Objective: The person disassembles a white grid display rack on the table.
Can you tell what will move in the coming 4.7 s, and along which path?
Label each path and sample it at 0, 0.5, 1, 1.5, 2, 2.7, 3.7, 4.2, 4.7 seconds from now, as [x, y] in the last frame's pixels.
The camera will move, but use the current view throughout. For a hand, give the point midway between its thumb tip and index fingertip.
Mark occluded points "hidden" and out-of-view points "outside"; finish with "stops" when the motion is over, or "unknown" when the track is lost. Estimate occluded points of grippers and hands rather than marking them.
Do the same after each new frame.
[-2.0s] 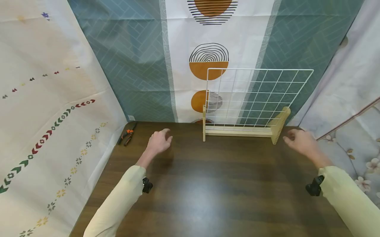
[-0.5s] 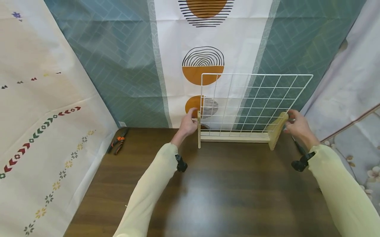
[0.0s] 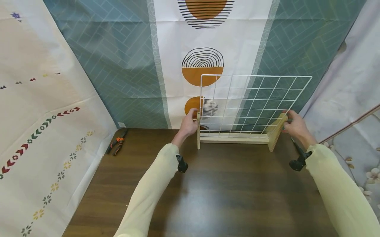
white wire grid panel: [243, 107] [243, 108] [242, 109] [240, 111] [238, 112] [234, 115] [226, 120] [223, 123] [220, 124]
wooden rack stand: [235, 138] [235, 139] [235, 139] [233, 140] [231, 143] [227, 146] [221, 150] [220, 152] [217, 154]
left hand: [196, 116] [196, 116] [196, 118] [194, 120] [191, 122] [186, 127] [178, 134] [175, 136] [172, 138]
right hand: [283, 117] [283, 117] [283, 118] [281, 119] [280, 120] [275, 123] [268, 127] [265, 128] [262, 130]

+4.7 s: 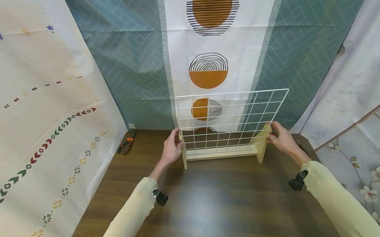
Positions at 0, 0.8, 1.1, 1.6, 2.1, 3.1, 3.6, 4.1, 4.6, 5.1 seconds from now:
white wire grid panel: [224, 124] [220, 126] [217, 127] [215, 128] [212, 129] [205, 130] [203, 131] [199, 131] [195, 133] [191, 133]
wooden rack stand: [222, 153] [218, 155] [216, 155] [215, 156] [213, 157] [207, 158] [205, 159] [202, 160] [199, 160] [196, 161]
left hand: [179, 137] [174, 140] [172, 141] [169, 142] [167, 144] [160, 148] [157, 149] [153, 152] [149, 154] [145, 156]
right hand: [266, 129] [260, 130] [259, 131] [257, 131] [254, 132] [246, 131] [244, 131] [239, 130] [235, 130] [231, 130]

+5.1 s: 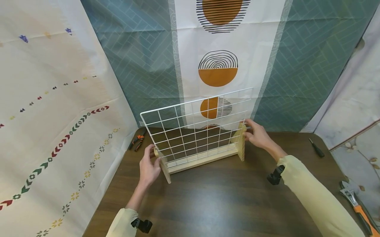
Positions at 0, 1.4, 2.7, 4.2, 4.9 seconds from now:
white wire grid panel: [200, 131] [189, 133] [182, 136] stops
wooden rack stand: [205, 159] [196, 162] [189, 163] stops
left hand: [155, 152] [145, 158] [138, 161] stops
right hand: [241, 128] [230, 128] [193, 148] [182, 142] [182, 141]

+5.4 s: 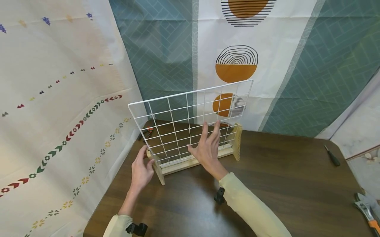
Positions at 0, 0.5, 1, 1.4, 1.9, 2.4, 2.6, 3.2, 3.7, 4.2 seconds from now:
white wire grid panel: [194, 125] [193, 120] [192, 115] [192, 110] [192, 106] [191, 101] [191, 97] [194, 85] [204, 77] [226, 84]
right hand: [194, 134] [193, 129] [193, 126] [193, 122] [192, 119] [192, 115] [192, 113] [194, 101] [206, 95] [226, 102]

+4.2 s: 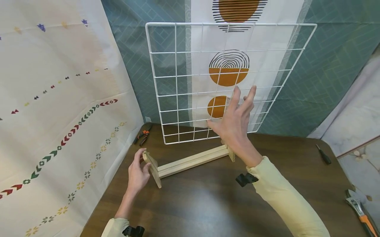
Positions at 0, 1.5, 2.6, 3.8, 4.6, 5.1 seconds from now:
white wire grid panel: [218, 87] [247, 110] [246, 118] [247, 120] [247, 121] [247, 123]
wooden rack stand: [195, 161] [191, 160] [189, 159] [185, 157] stops
left hand: [145, 157] [142, 160] [141, 163] [140, 165] stops
right hand: [219, 104] [242, 125] [243, 132] [244, 133] stops

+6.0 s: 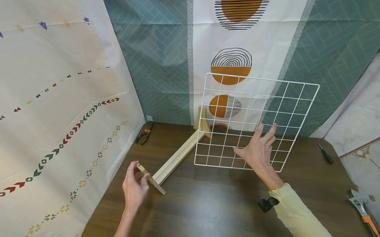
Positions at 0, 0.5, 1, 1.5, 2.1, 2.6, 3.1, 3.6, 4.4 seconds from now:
white wire grid panel: [249, 123] [249, 124] [247, 125] [248, 126] [247, 127] [247, 129] [246, 130] [245, 132] [244, 139]
left hand: [141, 169] [141, 170] [141, 170] [141, 171] [143, 170] [146, 170] [148, 171] [151, 172] [160, 172]
right hand: [246, 136] [246, 136] [244, 137] [245, 138] [245, 139] [245, 140] [244, 141] [244, 143] [244, 147]

